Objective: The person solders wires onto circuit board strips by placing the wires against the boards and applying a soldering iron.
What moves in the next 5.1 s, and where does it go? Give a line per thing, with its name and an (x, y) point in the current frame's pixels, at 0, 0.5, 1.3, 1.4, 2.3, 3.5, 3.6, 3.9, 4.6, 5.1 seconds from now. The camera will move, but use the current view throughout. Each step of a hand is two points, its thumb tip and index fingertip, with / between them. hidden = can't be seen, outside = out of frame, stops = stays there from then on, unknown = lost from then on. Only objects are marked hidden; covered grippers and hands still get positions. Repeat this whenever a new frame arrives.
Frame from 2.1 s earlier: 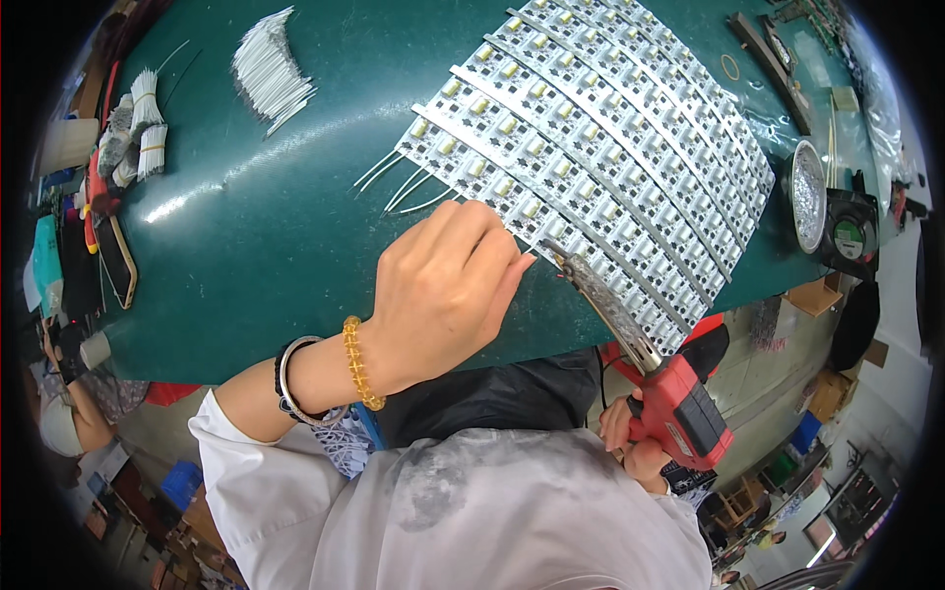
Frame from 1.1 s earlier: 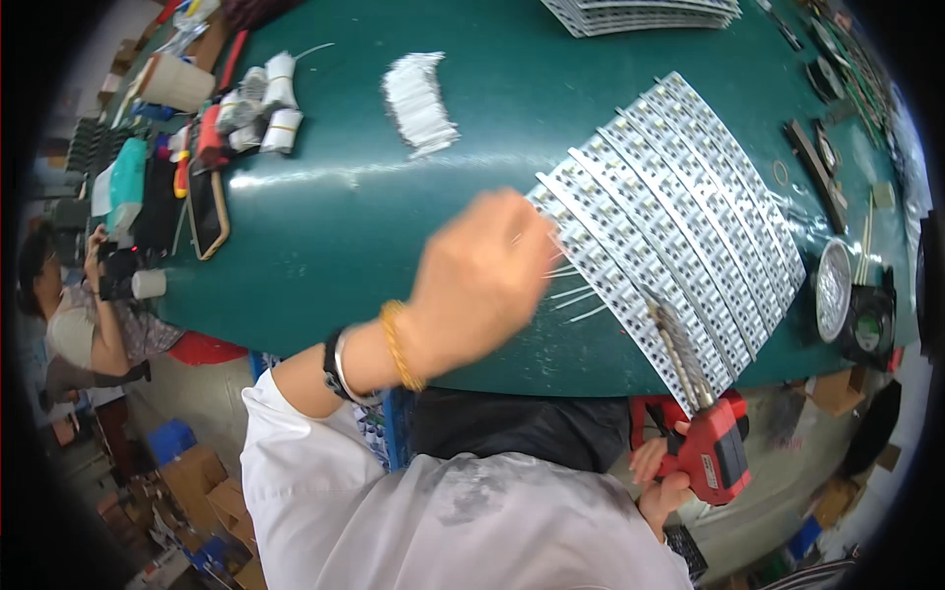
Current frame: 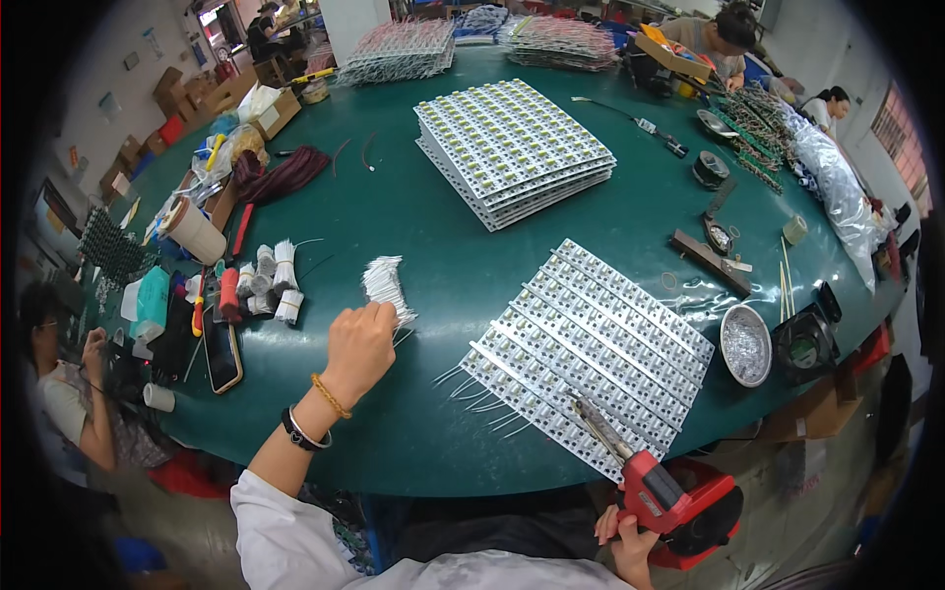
red soldering gun: hidden hidden (646, 531) (647, 530) (648, 527) (661, 537) (658, 537) (651, 534) (651, 530) (664, 540)
small bunch of white wires: (402, 335) (504, 421) (523, 435) (524, 435) (529, 431) (531, 438) (532, 439) (533, 442) (533, 442) (545, 446)
left hand: (384, 327)/(384, 330) (495, 423)/(489, 421) (522, 437)/(514, 441) (522, 437)/(514, 441) (519, 436)/(514, 435) (528, 443)/(521, 448) (527, 441)/(521, 446) (529, 444)/(522, 448) (530, 446)/(522, 450) (536, 450)/(531, 451)

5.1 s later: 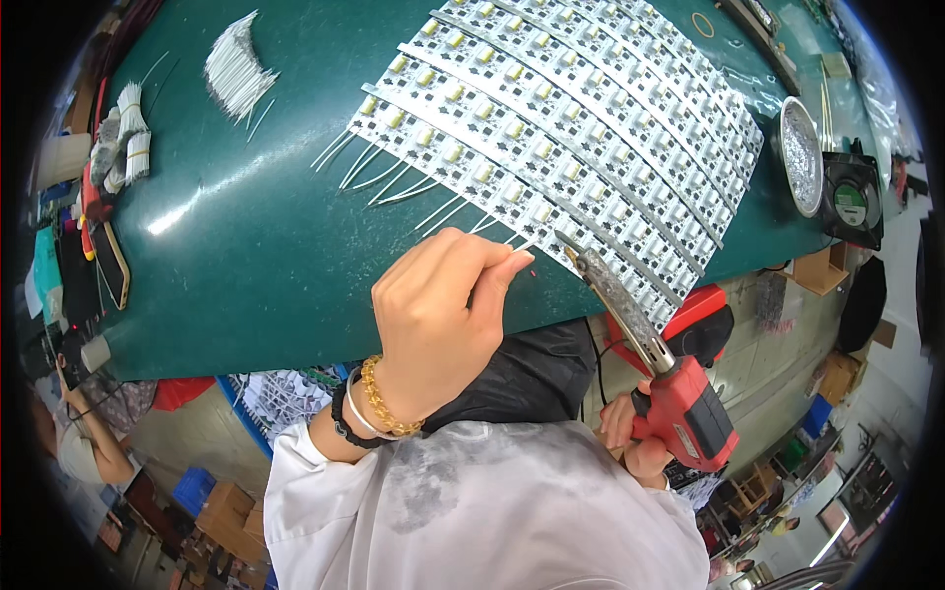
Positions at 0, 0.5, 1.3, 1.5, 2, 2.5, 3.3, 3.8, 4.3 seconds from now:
small bunch of white wires: (521, 248) (516, 240) (519, 241) (491, 247) (529, 255) (535, 247) (537, 246) (548, 261) (542, 252)
left hand: (508, 255)/(498, 259) (507, 253)/(492, 265) (506, 249)/(499, 258) (479, 260)/(463, 248) (519, 262)/(509, 265) (529, 258)/(515, 271) (532, 258)/(519, 270) (536, 269)/(526, 280) (529, 264)/(520, 276)
right hand: (664, 467)/(645, 379) (618, 439)/(613, 440) (636, 465)/(625, 367) (648, 465)/(638, 372) (663, 472)/(650, 384) (634, 452)/(616, 439) (636, 471)/(629, 380) (634, 456)/(617, 444) (611, 448)/(623, 422)

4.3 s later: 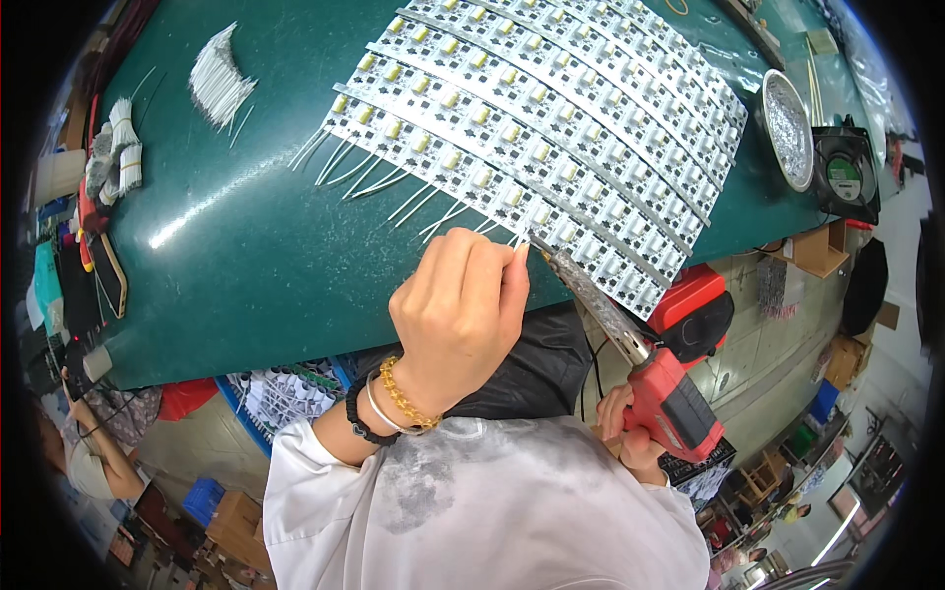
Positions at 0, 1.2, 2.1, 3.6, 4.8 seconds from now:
red soldering gun: (659, 385) (672, 402) (675, 399) (674, 399) (679, 408)
small bunch of white wires: (520, 239) (538, 258) (542, 259) (536, 279) (559, 284)
left hand: (508, 252)/(498, 264) (523, 264)/(514, 275) (521, 264)/(513, 277) (513, 288)/(509, 298) (543, 284)/(544, 285)
right hand: (608, 439)/(620, 412) (634, 468)/(624, 379) (638, 462)/(630, 379) (632, 461)/(643, 378) (649, 458)/(633, 418)

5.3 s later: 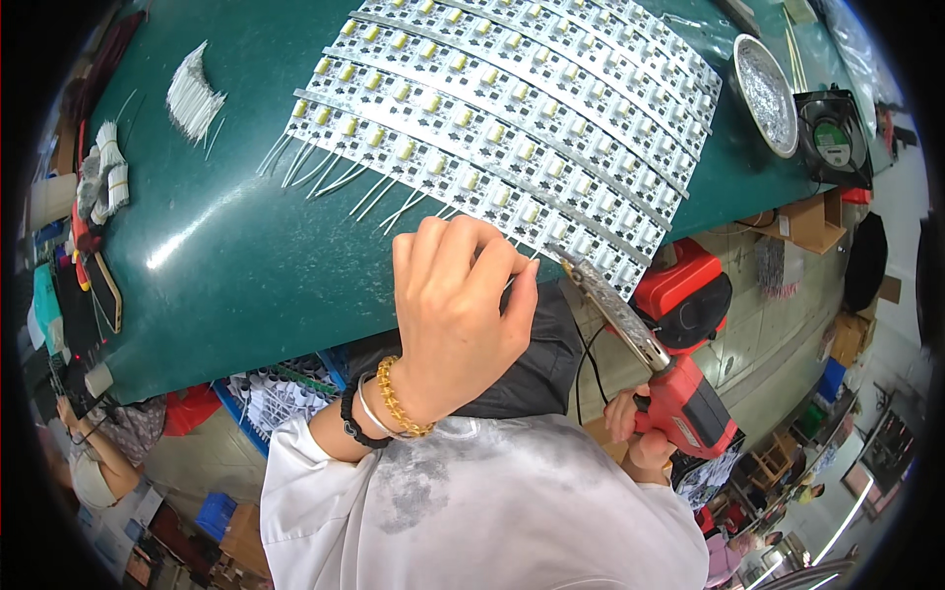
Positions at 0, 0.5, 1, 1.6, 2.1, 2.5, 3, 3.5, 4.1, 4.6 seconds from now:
red soldering gun: (676, 392) (688, 364) (684, 356) (685, 372) (669, 396) (661, 388) (667, 391) (682, 401) (668, 399) (674, 404)
small bunch of white wires: hidden hidden (227, 115) (247, 134) (515, 282) (515, 283) (514, 282) (559, 286) (550, 273) (550, 271)
left hand: (517, 267)/(512, 272) (532, 265)/(522, 268) (224, 131)/(214, 110) (231, 156)/(228, 160) (504, 286)/(505, 286) (503, 284)/(506, 289) (504, 284)/(504, 288) (538, 295)/(532, 304) (541, 278)/(534, 295) (542, 277)/(535, 294)
right hand: (659, 457)/(633, 377) (672, 441)/(649, 350) (643, 431)/(656, 330) (646, 437)/(635, 360) (629, 458)/(639, 376) (640, 440)/(622, 400) (631, 453)/(638, 368) (657, 462)/(648, 373) (646, 458)/(622, 413) (645, 455)/(637, 409)

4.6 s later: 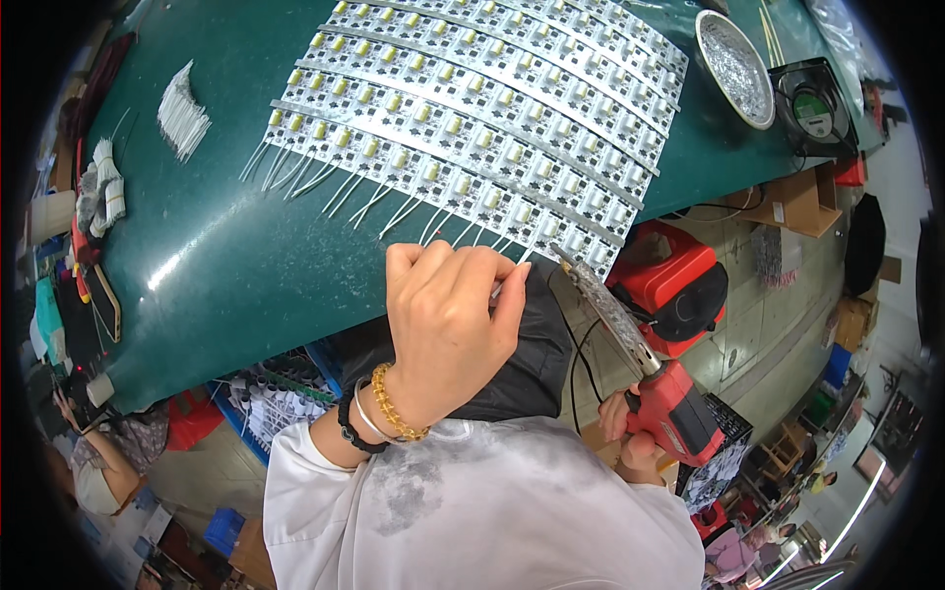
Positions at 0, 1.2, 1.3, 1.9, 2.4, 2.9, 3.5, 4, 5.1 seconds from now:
red soldering gun: (666, 394) (659, 391) (662, 390) (678, 395) (672, 394) (680, 397) (678, 393) (675, 396) (679, 227)
small bunch of white wires: (521, 261) (523, 266) (521, 266) (548, 270) (549, 263) (548, 262) (552, 270) (553, 270) (515, 258)
left hand: (514, 267)/(507, 284) (514, 279)/(507, 290) (515, 279)/(504, 290) (538, 275)/(528, 289) (539, 270)/(530, 285) (538, 268)/(528, 286) (542, 276)/(537, 284) (540, 278)/(536, 285) (199, 146)/(193, 141)
right hand: (638, 447)/(629, 401) (627, 448)/(624, 404) (630, 450)/(625, 393) (655, 460)/(637, 373) (658, 461)/(639, 394) (658, 461)/(639, 371) (660, 457)/(636, 388) (651, 458)/(635, 382) (638, 295)/(639, 219)

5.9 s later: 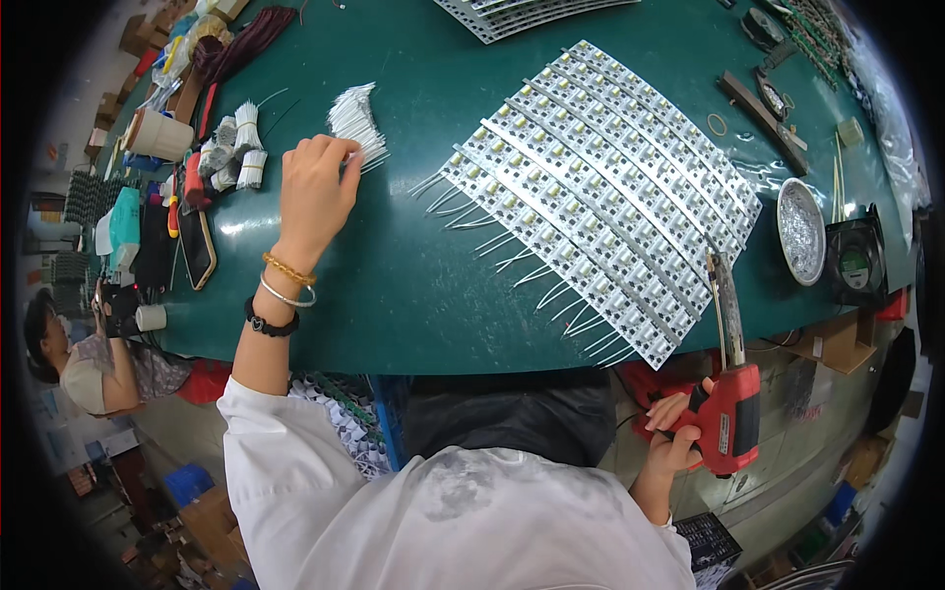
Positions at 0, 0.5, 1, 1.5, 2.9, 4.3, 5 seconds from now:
red soldering gun: (732, 392) (730, 406) (725, 457) (702, 490) (701, 499) stops
small bunch of white wires: (359, 158) (358, 161) (468, 257) (614, 366) (579, 374) (631, 369) (631, 370)
left hand: (358, 157)/(352, 156) (348, 159)/(345, 160) (450, 266)/(449, 264) (604, 367)/(610, 364) (569, 380)/(576, 375) (618, 378)/(624, 375) (617, 376)/(622, 375)
right hand: (691, 441)/(710, 371) (687, 456)/(705, 380) (690, 513)/(696, 429) (677, 552)/(682, 474) (673, 554)/(677, 482) (680, 556)/(674, 497) (669, 556)/(674, 487)

